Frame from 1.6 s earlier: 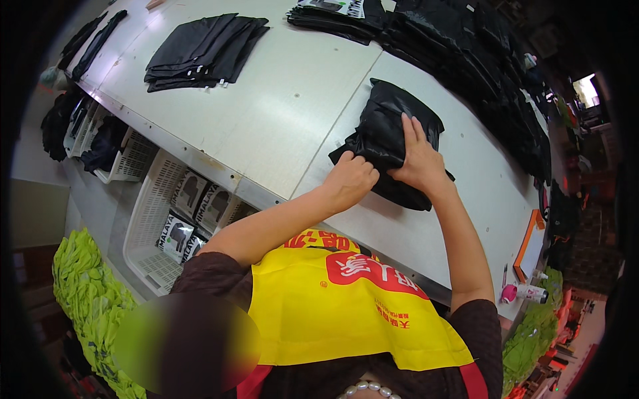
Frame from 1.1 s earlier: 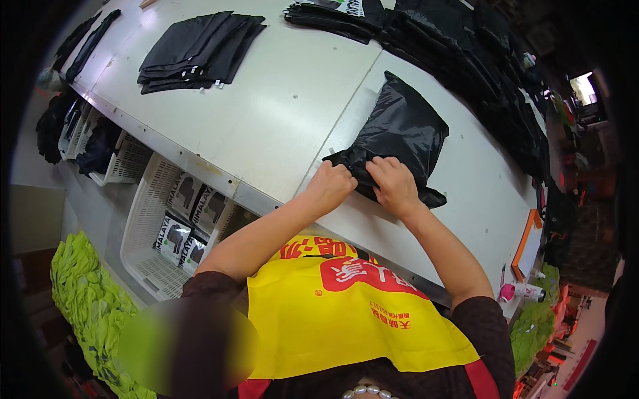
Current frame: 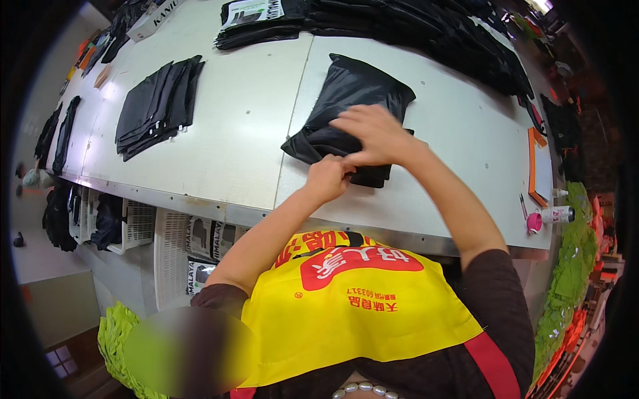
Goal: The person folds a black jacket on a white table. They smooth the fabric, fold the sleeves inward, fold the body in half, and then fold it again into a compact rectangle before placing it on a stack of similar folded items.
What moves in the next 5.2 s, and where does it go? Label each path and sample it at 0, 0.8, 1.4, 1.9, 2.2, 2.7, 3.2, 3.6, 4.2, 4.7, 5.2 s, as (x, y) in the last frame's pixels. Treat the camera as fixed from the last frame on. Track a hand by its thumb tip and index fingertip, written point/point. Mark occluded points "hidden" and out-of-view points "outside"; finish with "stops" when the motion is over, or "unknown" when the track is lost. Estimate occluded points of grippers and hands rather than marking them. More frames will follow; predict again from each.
black HIMALAYA garment package: (349, 118) (342, 129) (342, 132) (345, 133) (345, 125) (346, 123) (350, 121) (369, 145) (369, 146) (365, 142) (369, 140)
left hand: (347, 180)/(350, 173) (374, 187)/(374, 182) (366, 200)/(367, 198) (352, 179)/(343, 171) (357, 171)/(347, 163) (336, 165)/(327, 161) (342, 162)/(333, 158) (363, 183)/(363, 171) (370, 171)/(361, 169) (377, 174)/(364, 174) (376, 174)/(364, 175)
right hand: (349, 161)/(338, 121) (375, 161)/(367, 158) (376, 178)/(380, 170) (384, 167)/(378, 157) (369, 141)/(357, 123) (375, 130)/(370, 117) (340, 135)/(337, 133) (361, 173)/(357, 166) (412, 177)/(418, 171) (417, 173)/(416, 178) (416, 171)/(419, 174)

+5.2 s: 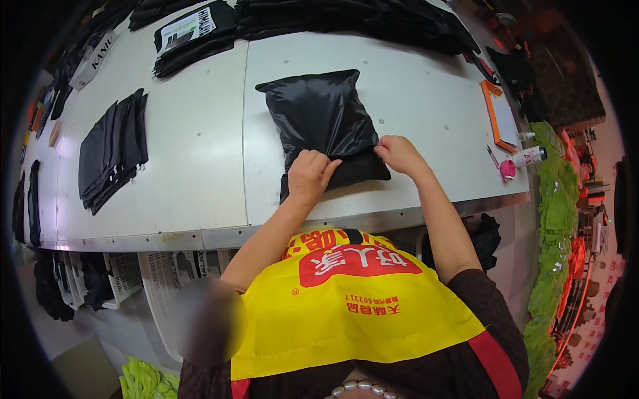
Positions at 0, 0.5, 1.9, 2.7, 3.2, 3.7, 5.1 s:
black HIMALAYA garment package: (323, 132) (324, 136) (316, 141) (229, 301) (223, 315) stops
left hand: (337, 163)/(325, 167) (276, 158)/(287, 159) (299, 195)/(250, 188) (206, 368)/(216, 366) (252, 345)/(254, 344) (246, 314)/(242, 311) (458, 203)/(476, 180)
right hand: (376, 150)/(380, 152) (317, 174)/(324, 175) (364, 175)/(360, 166) (208, 340)/(202, 321) (255, 308)/(249, 297) (333, 289)/(333, 277) (456, 261)/(456, 264)

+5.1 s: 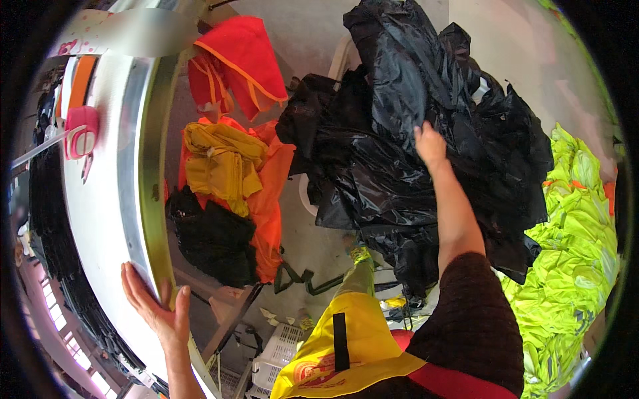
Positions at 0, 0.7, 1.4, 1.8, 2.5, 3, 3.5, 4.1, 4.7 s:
black hooded jacket: (404, 80) outside outside outside outside outside hidden (160, 357) (166, 357)
left hand: (182, 287)/(127, 265) (230, 361)/(220, 350) outside outside outside outside unknown
right hand: (416, 128)/(424, 126) outside outside outside unknown

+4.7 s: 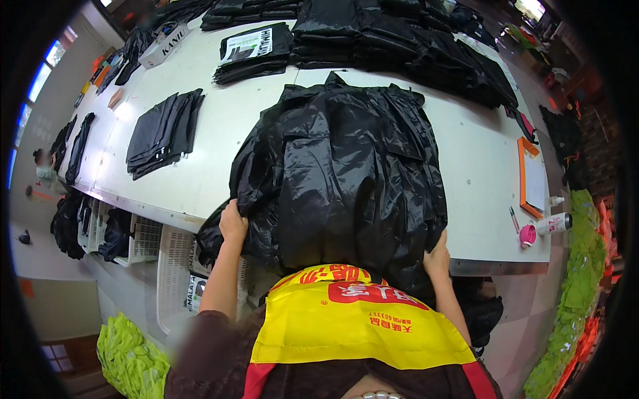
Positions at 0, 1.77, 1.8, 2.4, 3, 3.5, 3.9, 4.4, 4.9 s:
black hooded jacket: (339, 180) (348, 161) (346, 162) (356, 155) (357, 174) (358, 178) (358, 171) (356, 162) (365, 166)
left hand: (241, 215)/(235, 201) (385, 169)/(378, 144) (388, 169)/(378, 143) (391, 159)/(382, 131) (367, 162)/(361, 152) (335, 152)/(340, 156) (385, 174)/(385, 174) (327, 160)/(324, 156) (311, 130)/(316, 125)
right hand: (426, 251)/(447, 229) (400, 121)/(407, 122) (398, 126)/(403, 125) (429, 54)/(421, 45) (433, 169)/(434, 174) (424, 170)/(429, 176) (377, 168)/(375, 171) (385, 159)/(377, 156) (439, 161)/(436, 154)

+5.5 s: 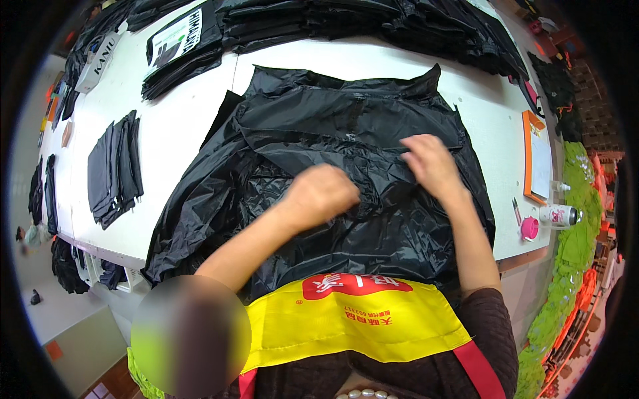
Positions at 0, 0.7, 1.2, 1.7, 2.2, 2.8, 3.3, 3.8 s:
black hooded jacket: (334, 187) (347, 181) (357, 173) (334, 172) (359, 176) (344, 169) (312, 164) (310, 166)
pink thread snips: (517, 210) (517, 210) (517, 210) (517, 210) (518, 218) (520, 182) (317, 50) (313, 68)
left hand: (350, 201)/(353, 193) (336, 192)/(332, 165) (252, 93)/(253, 97) (255, 94)/(256, 85) (249, 86)/(250, 83) (260, 76)/(259, 74) (282, 80)/(283, 75) (288, 74)/(294, 75)
right hand: (408, 157)/(407, 141) (442, 122)/(458, 113) (461, 118)/(457, 114) (488, 154)/(490, 147) (516, 235)/(517, 231) (513, 187)/(514, 188) (295, 69)/(295, 70) (295, 84)/(298, 85)

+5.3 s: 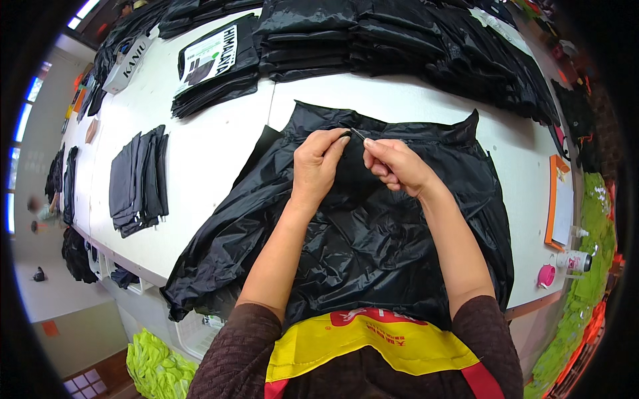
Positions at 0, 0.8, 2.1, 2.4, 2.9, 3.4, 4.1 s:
black hooded jacket: (354, 219) (384, 230) (366, 223) (370, 222) stops
pink thread snips: (365, 140) (519, 214) (517, 223) stops
left hand: (345, 142)/(345, 132) (350, 184)/(348, 159) (326, 174)/(324, 156) (365, 204)/(371, 180) (374, 166)/(368, 137) (350, 192)/(345, 190) (377, 190)/(373, 187)
right hand: (365, 140)/(374, 166) (517, 209)/(522, 212) (390, 185)/(393, 160) (422, 177)/(420, 167) (386, 168)/(402, 135) (435, 196)/(436, 194) (398, 202)/(395, 183)

